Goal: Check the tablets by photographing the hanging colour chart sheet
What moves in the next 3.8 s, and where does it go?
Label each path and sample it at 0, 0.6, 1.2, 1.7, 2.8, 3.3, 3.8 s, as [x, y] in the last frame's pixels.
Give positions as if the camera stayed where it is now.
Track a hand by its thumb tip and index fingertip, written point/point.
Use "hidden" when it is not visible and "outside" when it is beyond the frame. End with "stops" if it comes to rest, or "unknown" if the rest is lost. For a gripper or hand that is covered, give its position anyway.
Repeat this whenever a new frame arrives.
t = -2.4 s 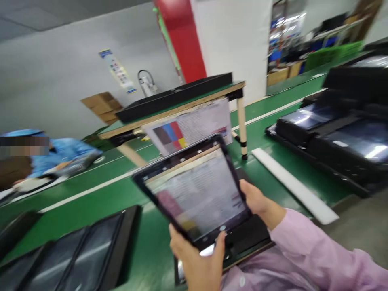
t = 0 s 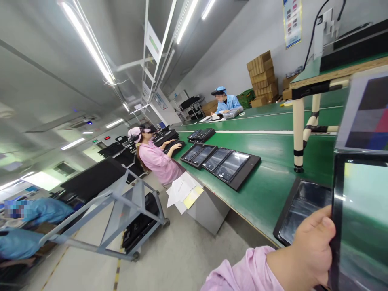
black tablet: [363, 226] outside outside outside outside outside outside
black tablet: [304, 210] [304, 210] [304, 210] [304, 210] [304, 210] [304, 210] [322, 222]
black tablet: [216, 159] [216, 159] [216, 159] [216, 159] [216, 159] [216, 159] [233, 167]
black tablet: [232, 166] [232, 166] [232, 166] [232, 166] [232, 166] [232, 166] [257, 177]
black tablet tray: [312, 217] [312, 217] [312, 217] [312, 217] [312, 217] [312, 217] [336, 207]
black tablet tray: [229, 165] [229, 165] [229, 165] [229, 165] [229, 165] [229, 165] [248, 173]
left hand: [336, 222]/[366, 213] [344, 216]/[347, 210] outside [351, 233]/[356, 229] [341, 236]/[353, 231] [262, 204]/[260, 203] [257, 193]/[257, 196]

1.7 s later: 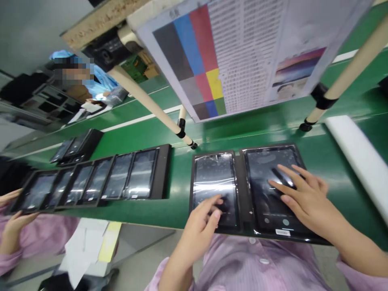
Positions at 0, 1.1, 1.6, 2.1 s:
black tablet: [279, 190] [279, 190] [279, 190] [254, 184]
black tablet: [118, 176] [118, 176] [118, 176] [143, 173]
black tablet: [141, 173] [141, 173] [141, 173] [169, 171]
black tablet tray: [244, 192] [244, 192] [244, 192] [236, 189]
black tablet tray: [133, 174] [133, 174] [133, 174] [158, 174]
left hand: [217, 208]/[223, 195] [220, 202]/[225, 191] [166, 215]/[164, 214] [162, 201]/[162, 207]
right hand: [283, 194]/[270, 184] [321, 205]/[301, 193] [248, 210]/[237, 201] [169, 205]/[179, 187]

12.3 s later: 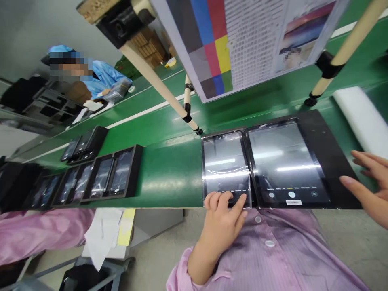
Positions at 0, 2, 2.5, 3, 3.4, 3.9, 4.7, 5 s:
black tablet: [226, 168] [206, 169] [248, 154] [270, 133] [266, 135] [265, 136] [259, 137] [259, 139]
left hand: [239, 208]/[242, 196] [180, 220]/[201, 167] [200, 232]/[211, 166] [258, 189]/[203, 165] [261, 187]/[201, 173] [268, 190]/[198, 178] [256, 211]/[183, 194] [257, 216]/[183, 200]

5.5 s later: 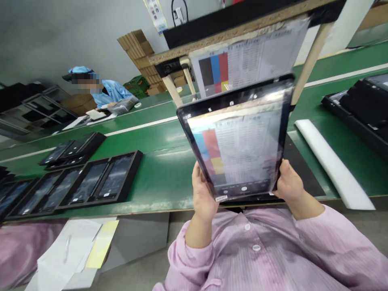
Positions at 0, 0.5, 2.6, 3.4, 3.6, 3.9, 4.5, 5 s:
black tablet: [238, 143] [243, 169] [208, 189] stops
black tablet: hidden hidden [262, 140] [244, 135] [243, 135] [240, 136] [258, 166] [282, 163]
left hand: [202, 184]/[198, 159] [206, 177]/[210, 165] [256, 183]/[215, 156] [241, 173]/[201, 159] [242, 172]/[201, 159] [241, 175]/[200, 159] [216, 165]/[213, 157] [256, 153]/[250, 152]
right hand: [282, 159]/[251, 156] [287, 150]/[297, 100] [300, 136]/[275, 127] [290, 126]/[257, 143] [292, 128]/[255, 141] [294, 129]/[257, 143] [314, 140]/[295, 107] [314, 123]/[290, 123]

